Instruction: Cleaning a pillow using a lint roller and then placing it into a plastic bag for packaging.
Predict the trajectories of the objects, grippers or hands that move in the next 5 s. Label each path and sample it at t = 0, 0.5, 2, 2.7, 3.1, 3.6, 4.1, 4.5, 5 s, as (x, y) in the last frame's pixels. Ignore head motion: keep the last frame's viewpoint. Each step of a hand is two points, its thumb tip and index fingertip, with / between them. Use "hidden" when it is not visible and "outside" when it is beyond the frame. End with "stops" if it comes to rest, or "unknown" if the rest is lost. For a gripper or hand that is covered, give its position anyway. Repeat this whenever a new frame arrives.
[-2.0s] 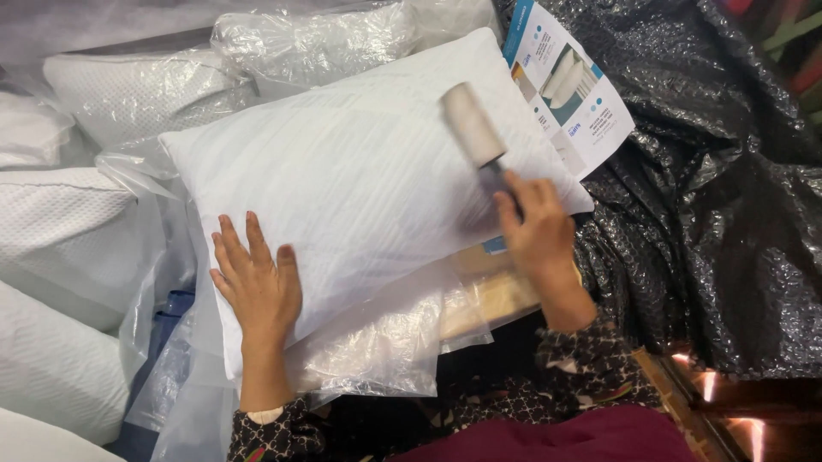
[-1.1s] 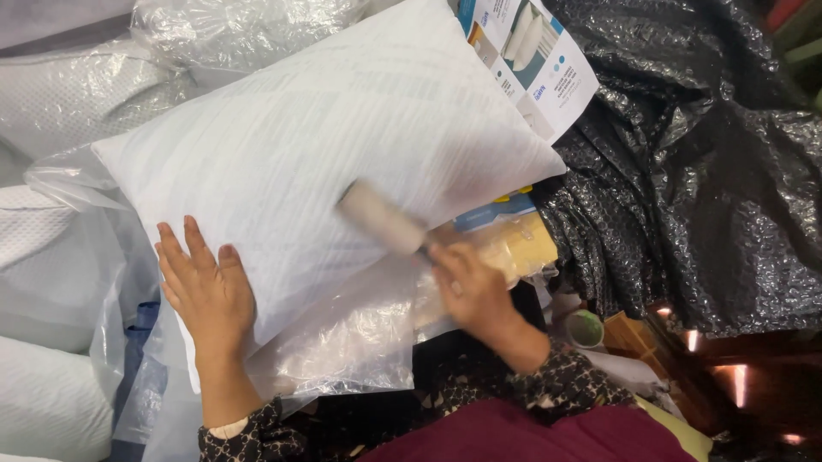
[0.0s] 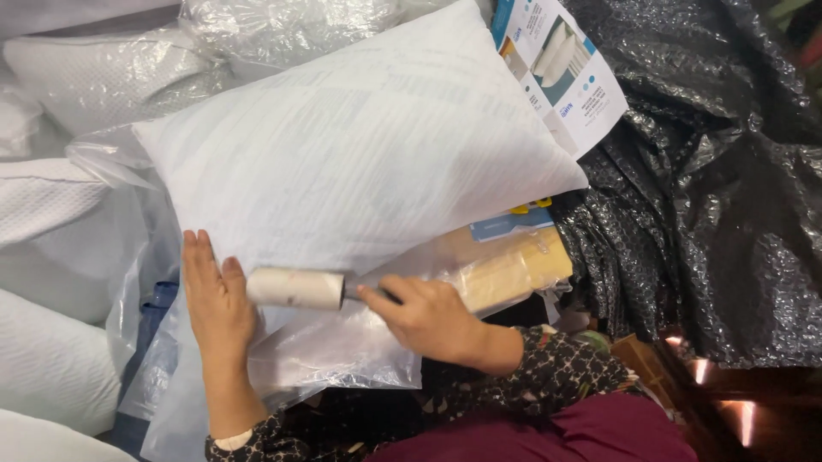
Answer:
lint roller: (306, 290) (300, 180) (151, 134) (426, 28) (407, 80) (458, 65) (503, 89) (425, 151) (541, 128)
left hand: (231, 262)/(201, 231) (274, 284)/(192, 270) (273, 283)/(202, 270) (267, 278)/(192, 249) (341, 210)/(285, 173) (344, 213)/(290, 175) stops
right hand: (377, 303)/(362, 293) (367, 217)/(346, 199) (204, 135)/(198, 132) (457, 51)/(460, 47) (452, 125)/(443, 106) (490, 118)/(490, 100) (526, 144)/(532, 127) (464, 215)/(464, 190) (553, 182)/(561, 167)

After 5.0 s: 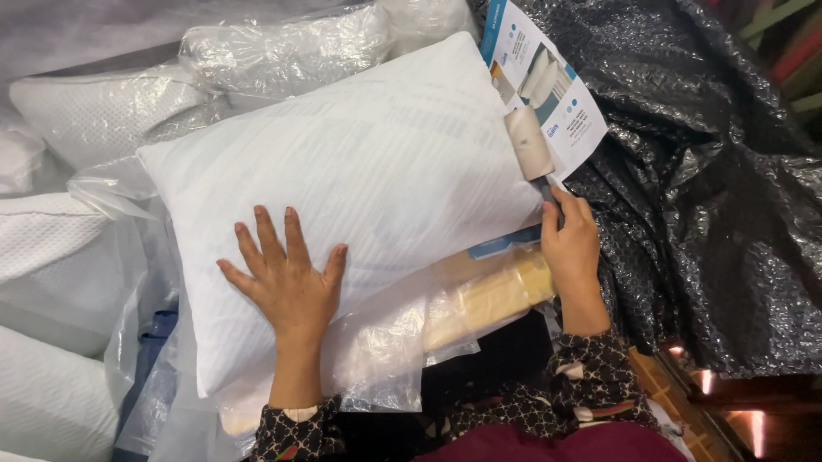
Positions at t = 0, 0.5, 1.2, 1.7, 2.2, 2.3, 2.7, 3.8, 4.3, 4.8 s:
lint roller: (532, 151) (465, 213) (411, 199) (381, 145) (469, 66) (485, 54) (296, 133) (472, 64) (400, 100) (273, 183)
right hand: (547, 204)/(553, 189) (493, 267)/(490, 248) (462, 246)/(448, 226) (433, 194)/(415, 175) (493, 95)/(485, 86) (498, 85)/(493, 75) (353, 151)/(331, 143) (494, 103)/(487, 92) (440, 138)/(427, 123) (343, 200)/(318, 191)

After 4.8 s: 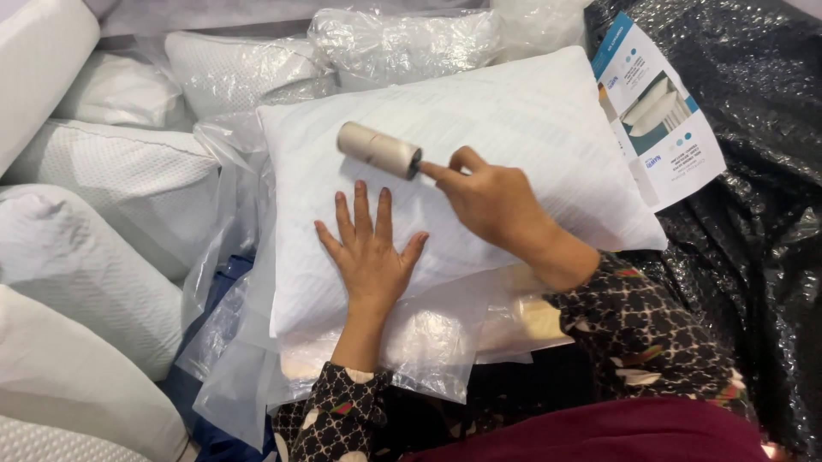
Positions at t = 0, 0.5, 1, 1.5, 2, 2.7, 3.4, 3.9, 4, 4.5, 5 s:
lint roller: (387, 153) (545, 58) (559, 113) (503, 185) (607, 128) (629, 140) (623, 125) (505, 114) (534, 96) (484, 106) (390, 96)
left hand: (427, 233)/(385, 189) (425, 234)/(387, 187) (427, 235)/(390, 188) (424, 233)/(387, 186) (426, 232)/(388, 186) (426, 234)/(391, 187) (427, 234)/(390, 187) (427, 234)/(391, 188) (428, 233)/(391, 186) (427, 238)/(384, 195) (401, 274)/(353, 237)
right hand: (444, 181)/(424, 168) (570, 97)/(563, 83) (592, 163)/(582, 147) (553, 242)/(539, 218) (624, 192)/(622, 170) (642, 199)/(642, 178) (637, 179)/(635, 161) (546, 161)/(526, 138) (566, 134)/(555, 122) (532, 159)/(516, 136) (439, 125)/(424, 115)

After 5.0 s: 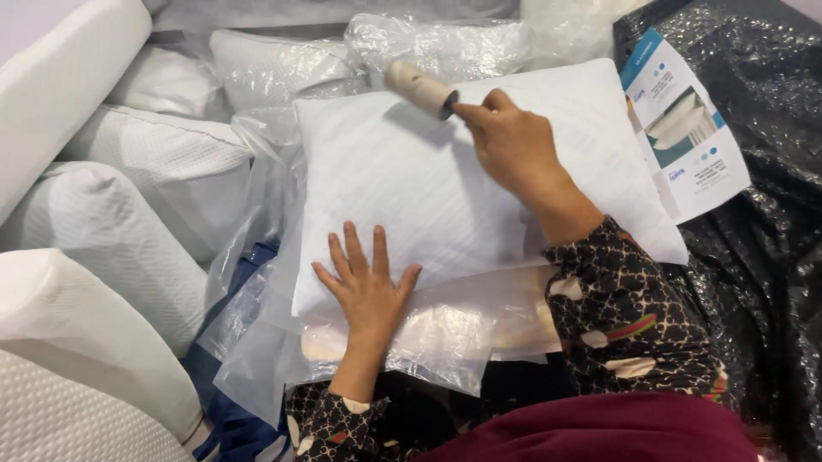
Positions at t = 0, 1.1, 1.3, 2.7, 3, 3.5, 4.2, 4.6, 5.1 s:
white pillow: (469, 186) (469, 186) (469, 186) (469, 186) (469, 186) (478, 182) (437, 88) (442, 179) (467, 205)
lint roller: (425, 92) (322, 158) (408, 104) (519, 201) (651, 148) (650, 197) (730, 42) (621, 91) (498, 147)
left hand: (421, 264)/(378, 225) (422, 266)/(375, 228) (423, 267)/(376, 228) (415, 264)/(379, 220) (415, 265)/(380, 221) (352, 292)/(306, 234) (258, 134)/(215, 97) (234, 109)/(208, 82) (366, 180)/(326, 161)
right hand: (470, 122)/(456, 112) (380, 165)/(357, 155) (451, 125)/(438, 112) (562, 251)/(549, 232) (661, 204)/(662, 186) (643, 268)/(670, 223) (735, 4)/outside (673, 36)/(688, 15) (551, 175)/(552, 155)

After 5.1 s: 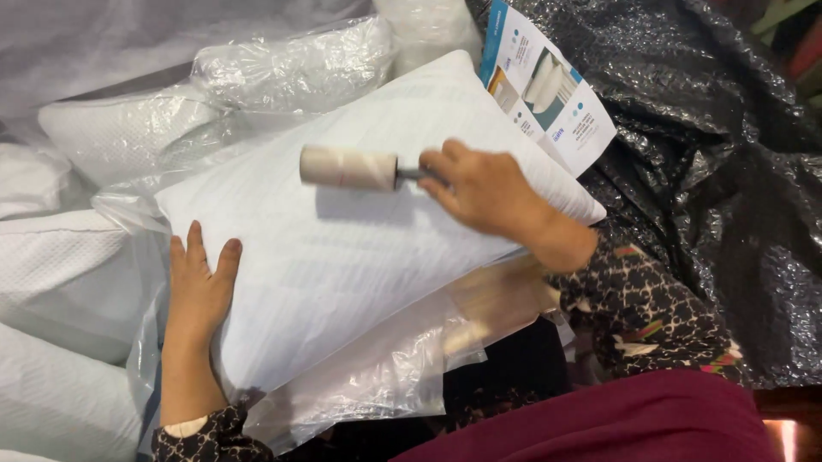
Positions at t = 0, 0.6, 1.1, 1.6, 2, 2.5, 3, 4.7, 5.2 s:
white pillow: (366, 225) (368, 220) (363, 223) (341, 216) (337, 211) (334, 197) (329, 192) (350, 203) (347, 243)
lint roller: (360, 169) (515, 102) (507, 107) (497, 114) (497, 114) (497, 114) hidden hidden hidden
clear plastic bag: hidden hidden hidden hidden hidden hidden hidden (13, 357) outside
left hand: (236, 241)/(193, 230) (233, 243)/(194, 229) (200, 252)/(169, 250) (183, 242)/(151, 238) (316, 260)/(265, 211) (229, 275)/(180, 251) (126, 301)/(128, 275) outside (26, 297)/(61, 216)
right hand: (423, 182)/(421, 159) (532, 126)/(538, 117) (499, 131)/(512, 120) (473, 133)/(485, 107) (418, 169)/(425, 128) (401, 198)/(400, 141) (327, 254)/(284, 239) (357, 249)/(335, 227) (427, 192)/(341, 153)

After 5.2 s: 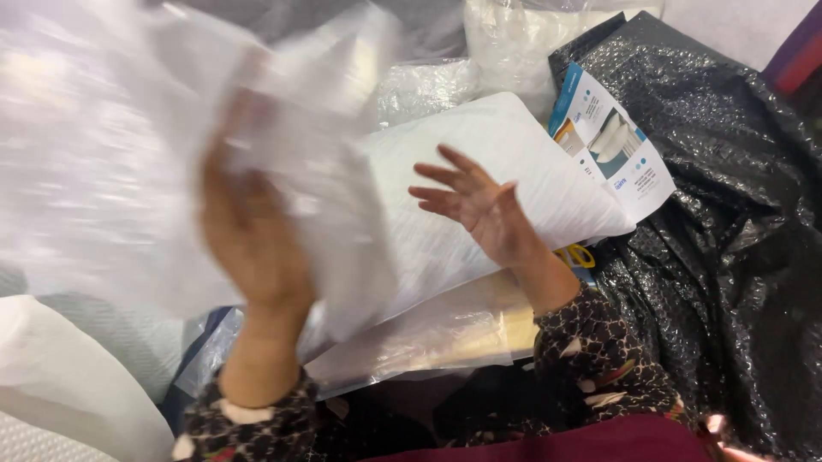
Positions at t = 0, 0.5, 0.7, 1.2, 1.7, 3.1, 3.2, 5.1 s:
white pillow: (462, 199) (462, 199) (462, 199) (462, 199) (462, 199) (462, 199) (462, 199) (583, 152)
clear plastic bag: (193, 167) (369, 231) (391, 217) (382, 256) (375, 252) (438, 215) (435, 213) (449, 262)
left hand: (261, 175)/(284, 134) (492, 396)/(502, 310) (424, 418)/(436, 313) (307, 276)/(285, 250) (276, 268)/(245, 221) (270, 215)/(263, 196) (272, 210)/(267, 197) (382, 256)/(356, 233)
right hand: (513, 185)/(441, 150) (480, 163)/(494, 119) (506, 142)/(517, 110) (429, 198)/(426, 174) (423, 198)/(398, 163) (595, 124)/(590, 115) (582, 128)/(577, 119) (772, 114)/(787, 142)

